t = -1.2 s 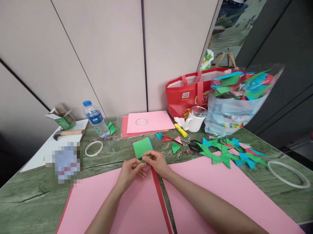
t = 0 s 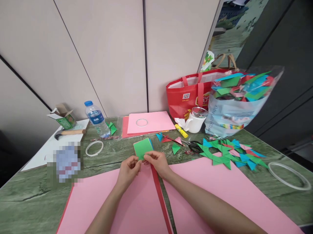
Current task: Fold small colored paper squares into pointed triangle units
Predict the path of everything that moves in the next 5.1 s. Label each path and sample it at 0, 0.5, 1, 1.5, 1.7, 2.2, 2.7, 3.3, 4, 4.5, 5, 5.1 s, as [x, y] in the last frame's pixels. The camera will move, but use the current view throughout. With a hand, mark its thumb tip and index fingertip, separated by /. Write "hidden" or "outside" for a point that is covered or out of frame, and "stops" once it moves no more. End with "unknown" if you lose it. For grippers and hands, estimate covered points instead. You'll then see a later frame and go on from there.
small folded green paper triangle: [142, 160] [143, 155] [182, 146] stops
green paper square: [143, 148] [143, 148] [144, 150] [144, 150] [142, 148] [145, 150] [141, 153] [141, 156] [141, 158] stops
left hand: [142, 161]/[141, 165] [139, 158]/[137, 153] [139, 162]/[139, 151] [133, 155]/[136, 154] [129, 154]/[132, 154] [132, 156]/[133, 148] [139, 159]/[135, 147] [136, 158]/[137, 153] [136, 157]/[136, 155] stops
right hand: [145, 157]/[145, 157] [146, 154]/[148, 160] [156, 152]/[153, 144] [158, 152]/[154, 147] [154, 153]/[152, 146] [148, 159]/[146, 149] [141, 164]/[142, 156] [144, 158]/[144, 151] [144, 158]/[143, 153] [144, 158]/[144, 153] [144, 159]/[144, 154] [144, 158]/[143, 155]

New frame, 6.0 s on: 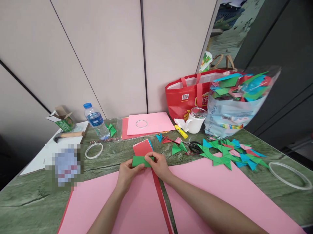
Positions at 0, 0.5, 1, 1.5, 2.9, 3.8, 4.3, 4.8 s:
green paper square: [141, 161] [142, 161] [143, 164] [144, 159] [143, 159] [142, 154] [145, 155] [141, 161]
left hand: [145, 164]/[144, 162] [144, 166]/[144, 162] [143, 167]/[144, 164] [141, 164]/[142, 159] [140, 164]/[141, 156] [141, 162]/[143, 154] [143, 164]/[141, 150] [135, 162]/[137, 150]
right hand: [146, 157]/[145, 160] [147, 157]/[145, 160] [145, 159]/[144, 162] [142, 165]/[144, 157] [143, 166]/[143, 159] [148, 155]/[148, 147] [143, 162]/[144, 147] [147, 157]/[148, 144]

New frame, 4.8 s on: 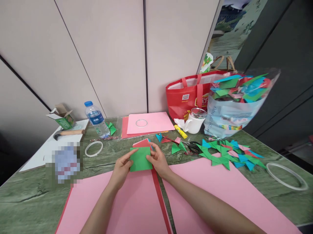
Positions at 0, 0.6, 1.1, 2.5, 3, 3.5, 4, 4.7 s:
left hand: [134, 161]/[137, 149] [140, 165]/[142, 156] [140, 162]/[142, 158] [137, 159]/[138, 156] [140, 160]/[139, 157] stops
right hand: [147, 156]/[147, 143] [149, 152]/[142, 151] [146, 157]/[143, 157] [144, 158]/[143, 154] [143, 160]/[142, 155] [144, 159]/[143, 156] stops

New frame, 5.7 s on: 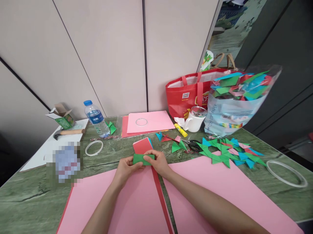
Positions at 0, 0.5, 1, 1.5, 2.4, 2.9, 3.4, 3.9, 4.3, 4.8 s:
green paper square: [142, 160] [142, 160] [144, 157] [145, 156] [144, 155] [141, 154] [142, 157] [139, 156] [138, 156] [141, 156]
left hand: [144, 163]/[143, 160] [143, 162]/[139, 148] [141, 162]/[143, 158] [141, 161]/[142, 156] [140, 160]/[140, 154] [137, 158]/[137, 152] [141, 162]/[141, 156] [137, 160]/[137, 153] [138, 159]/[137, 150] [135, 155]/[134, 147]
right hand: [145, 156]/[144, 157] [144, 157]/[144, 156] [144, 156]/[146, 149] [142, 162]/[145, 157] [143, 162]/[144, 156] [145, 157]/[147, 155] [141, 164]/[144, 159] [144, 159]/[142, 152] [146, 154]/[144, 147] [145, 155]/[144, 154]

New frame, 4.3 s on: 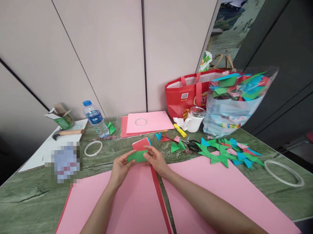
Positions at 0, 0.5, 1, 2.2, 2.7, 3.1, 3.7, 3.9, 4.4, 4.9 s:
left hand: [138, 160]/[137, 150] [134, 155]/[133, 147] [136, 154]/[131, 145] [137, 156]/[133, 144] [139, 157]/[134, 145] [139, 157]/[134, 144] [136, 155]/[131, 144] [135, 155]/[131, 143] [139, 166]/[145, 161] [141, 162]/[140, 156]
right hand: [145, 155]/[144, 148] [144, 156]/[143, 154] [146, 154]/[140, 151] [143, 157]/[141, 151] [141, 162]/[141, 152] [141, 163]/[141, 152] [149, 151]/[145, 148] [145, 156]/[144, 149] [145, 156]/[146, 150] [144, 158]/[143, 150]

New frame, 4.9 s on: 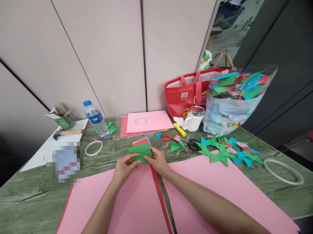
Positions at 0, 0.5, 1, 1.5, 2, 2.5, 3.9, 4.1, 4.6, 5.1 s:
left hand: [141, 161]/[140, 156] [140, 159]/[132, 142] [139, 158]/[138, 156] [139, 159]/[137, 157] [140, 159]/[137, 158] [140, 159]/[138, 156] [139, 160]/[136, 159] [138, 158]/[135, 159] [142, 160]/[138, 159] [136, 156]/[135, 151]
right hand: [144, 157]/[143, 150] [141, 163]/[142, 153] [141, 164]/[141, 155] [141, 165]/[140, 155] [141, 163]/[140, 156] [140, 165]/[141, 156] [142, 165]/[139, 158] [142, 164]/[139, 158] [140, 162]/[140, 157] [141, 160]/[141, 155]

